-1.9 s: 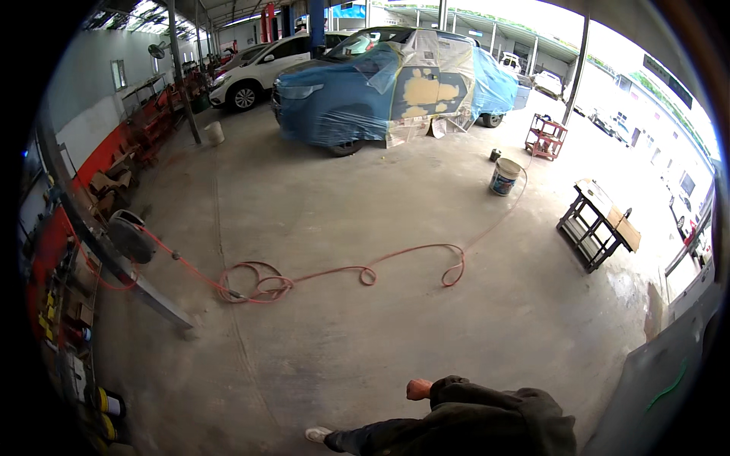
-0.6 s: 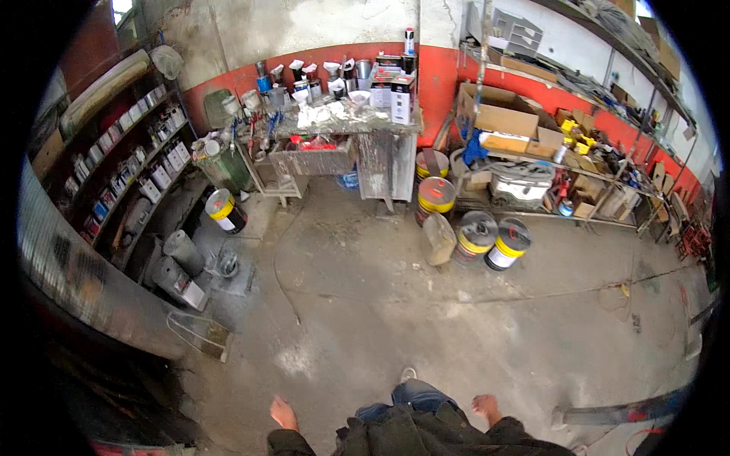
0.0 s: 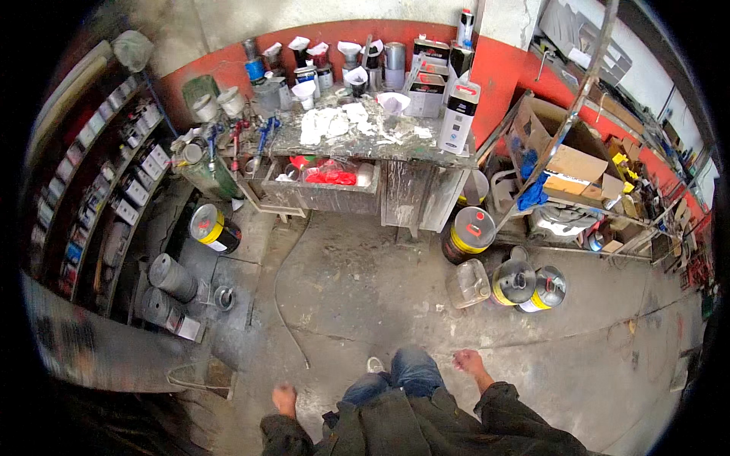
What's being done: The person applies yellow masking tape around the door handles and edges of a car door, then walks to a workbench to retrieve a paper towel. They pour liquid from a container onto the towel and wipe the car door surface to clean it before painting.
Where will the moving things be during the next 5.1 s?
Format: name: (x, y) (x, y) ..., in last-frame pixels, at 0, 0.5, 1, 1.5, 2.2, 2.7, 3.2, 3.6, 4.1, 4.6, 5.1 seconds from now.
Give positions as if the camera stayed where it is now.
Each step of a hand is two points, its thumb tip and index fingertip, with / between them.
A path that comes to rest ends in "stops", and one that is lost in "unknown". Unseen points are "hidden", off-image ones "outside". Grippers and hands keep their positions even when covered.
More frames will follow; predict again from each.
white paper towel roll: (364, 176) (364, 176) (360, 193) (347, 190) (330, 157) (332, 173) (341, 168) (350, 162) hidden hidden hidden
white paper towel sheet: hidden hidden hidden hidden (370, 168) (378, 162) (355, 187) (408, 188) (486, 193) (538, 249) (534, 265)
left hand: (288, 387)/(288, 389) (335, 200)/(336, 199) (359, 205)/(352, 197) (354, 186)/(354, 195) (315, 158)/(330, 172) (324, 167)/(337, 177) (348, 175)/(347, 170) (370, 197)/(382, 193) (498, 205)/(507, 215) (542, 228)/(534, 230) (520, 241)/(538, 235)
right hand: (456, 354)/(453, 357) (449, 295)/(447, 299) (441, 304)/(437, 311) (412, 282)/(410, 287) (387, 166)/(393, 169) (405, 161)/(415, 159) (366, 197)/(376, 202) (396, 198)/(409, 203) (436, 266)/(464, 267) (509, 277)/(501, 273) (537, 287)/(546, 297)

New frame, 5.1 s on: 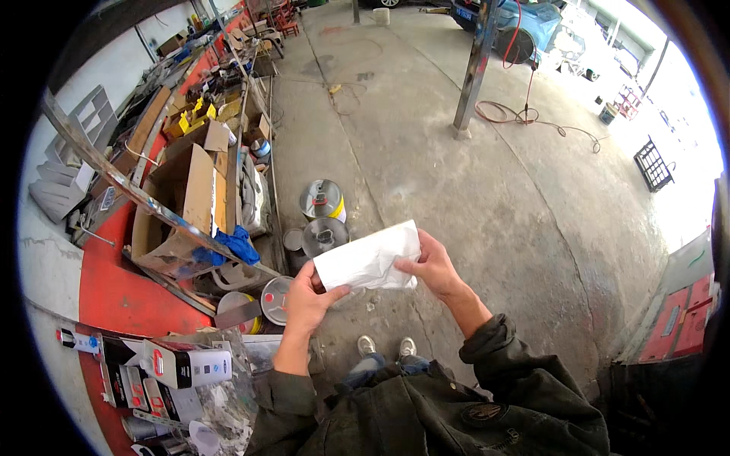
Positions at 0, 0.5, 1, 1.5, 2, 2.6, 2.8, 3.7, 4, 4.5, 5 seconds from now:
white paper towel sheet: (367, 259) (367, 253) (380, 238) (363, 246) (392, 298) (397, 298) (398, 292) (391, 292) (390, 293) (382, 285) (373, 285)
left hand: (342, 282)/(325, 256) (330, 258)/(322, 252) (351, 274)/(347, 259) (339, 252)/(347, 249) (399, 311)/(402, 300) (349, 286)/(353, 278) (345, 281)/(353, 276) (352, 276)/(339, 275) (350, 282)/(349, 272) stops
right hand: (398, 254)/(398, 234) (404, 240)/(412, 213) (412, 217)/(416, 210) (398, 244)/(402, 238) (413, 287)/(390, 286) (410, 288)/(399, 285) (410, 284)/(398, 280) (400, 283)/(391, 281) (399, 283)/(388, 282) (391, 274)/(380, 274) (381, 272)/(373, 275)

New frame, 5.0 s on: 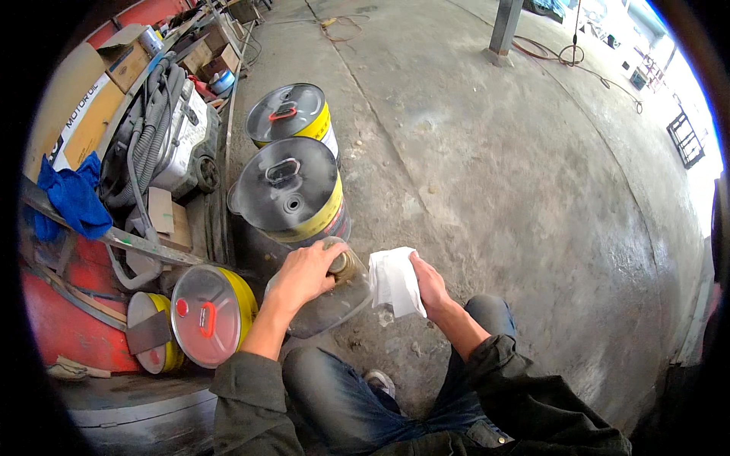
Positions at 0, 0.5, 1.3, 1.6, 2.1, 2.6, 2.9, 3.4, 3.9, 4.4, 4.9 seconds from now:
white paper towel sheet: (395, 282) (360, 257) (442, 234) (462, 248) (463, 256) (441, 251) (387, 255) (460, 251) (463, 252) (458, 250) (450, 250)
translucent plastic jug: (327, 292) (317, 288) (365, 261) (380, 259) (385, 261) (397, 267) (356, 280) (396, 274) stops
small jug cap: (338, 262) hidden hidden hidden hidden hidden (308, 261) (347, 255) (356, 255) (364, 256) (372, 256)
left hand: (340, 275)/(343, 249) (344, 266)/(318, 258) (447, 240)/(421, 235) (471, 252)/(447, 245) (475, 257)/(453, 249) (423, 249)/(395, 240) (328, 255)/(314, 251) (362, 258)/(348, 241) (380, 270)/(374, 244) (374, 270)/(373, 247) (380, 261)/(368, 245)
right hand: (414, 252)/(394, 259) (375, 242)/(370, 228) (449, 233)/(444, 241) (466, 245)/(457, 253) (470, 251)/(458, 257) (450, 242)/(444, 250) (404, 233)/(394, 239) (485, 240)/(468, 227) (483, 242)/(465, 231) (478, 239)/(460, 227) (471, 238)/(453, 226)

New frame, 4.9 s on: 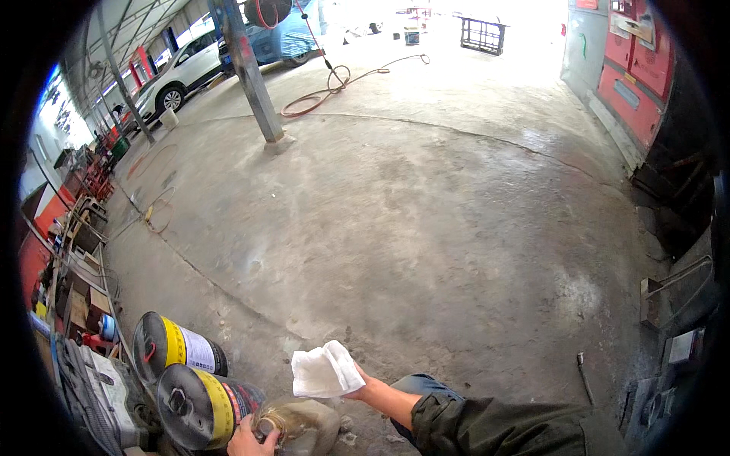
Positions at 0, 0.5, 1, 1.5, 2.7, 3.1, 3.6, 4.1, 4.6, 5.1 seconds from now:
white paper towel sheet: (325, 372) (323, 370) (392, 377) (453, 192) (470, 16) outside outside (426, 1) outside (394, 4)
left hand: (273, 429)/(259, 421) (279, 433)/(266, 420) (294, 419)/(282, 421) (350, 277)/(340, 278) (350, 60)/(348, 63) (360, 53)/(359, 56) (355, 37)/(355, 39) (369, 32)/(366, 35) (360, 34)/(359, 35) (356, 12)/(355, 13)
right hand: (333, 347)/(310, 354) (334, 347)/(313, 353) (394, 355)/(370, 350) (477, 175)/(451, 177) (483, 13)/(475, 13) outside outside outside outside (398, 3)/(396, 3)

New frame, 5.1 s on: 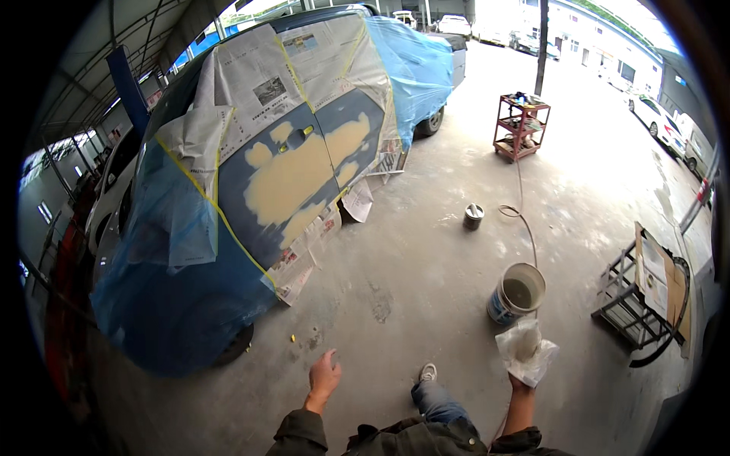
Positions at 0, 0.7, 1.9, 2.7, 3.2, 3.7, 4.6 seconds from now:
white paper towel sheet: (526, 351) (438, 176) (407, 129) (344, 120) (276, 142) (233, 181) (224, 186)
left hand: (339, 364)/(334, 351) (336, 169)/(326, 155) (322, 118)/(310, 110) (387, 247)/(378, 251) (390, 295)/(388, 299) (352, 307)/(350, 310) (320, 283)/(319, 284)
right hand: (547, 345)/(535, 333) (423, 182)/(437, 169) (403, 125)/(405, 126) (344, 116)/(339, 118) (281, 150)/(269, 149) (234, 193)/(221, 186) (220, 200)/(213, 187)

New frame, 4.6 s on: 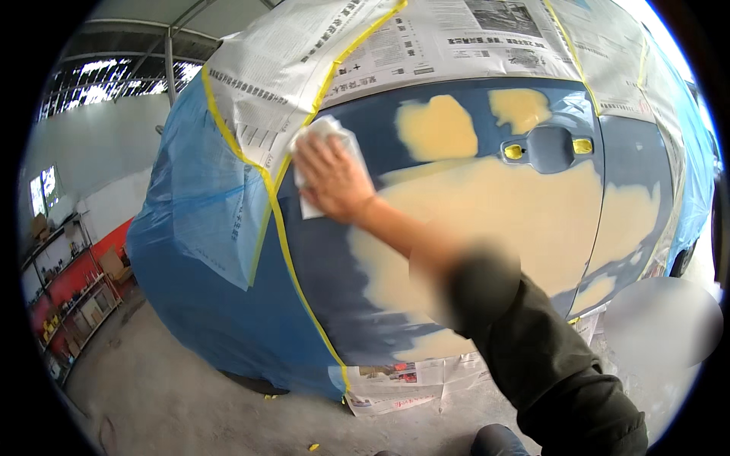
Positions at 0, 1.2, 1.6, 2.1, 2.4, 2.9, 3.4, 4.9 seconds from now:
white paper towel sheet: (328, 165) (542, 186) (468, 149) (544, 159) (545, 182) (574, 114) (594, 163) (597, 162)
left hand: (395, 455)/(393, 454) (399, 452)/(393, 448) (409, 447)/(403, 445) (411, 449)/(403, 447) stops
right hand: (302, 190)/(297, 152) (527, 211)/(527, 175) (446, 172)/(451, 130) (530, 182)/(530, 143) (529, 192)/(535, 160) (557, 119)/(563, 89) (576, 172)/(589, 141) (591, 175)/(592, 154)

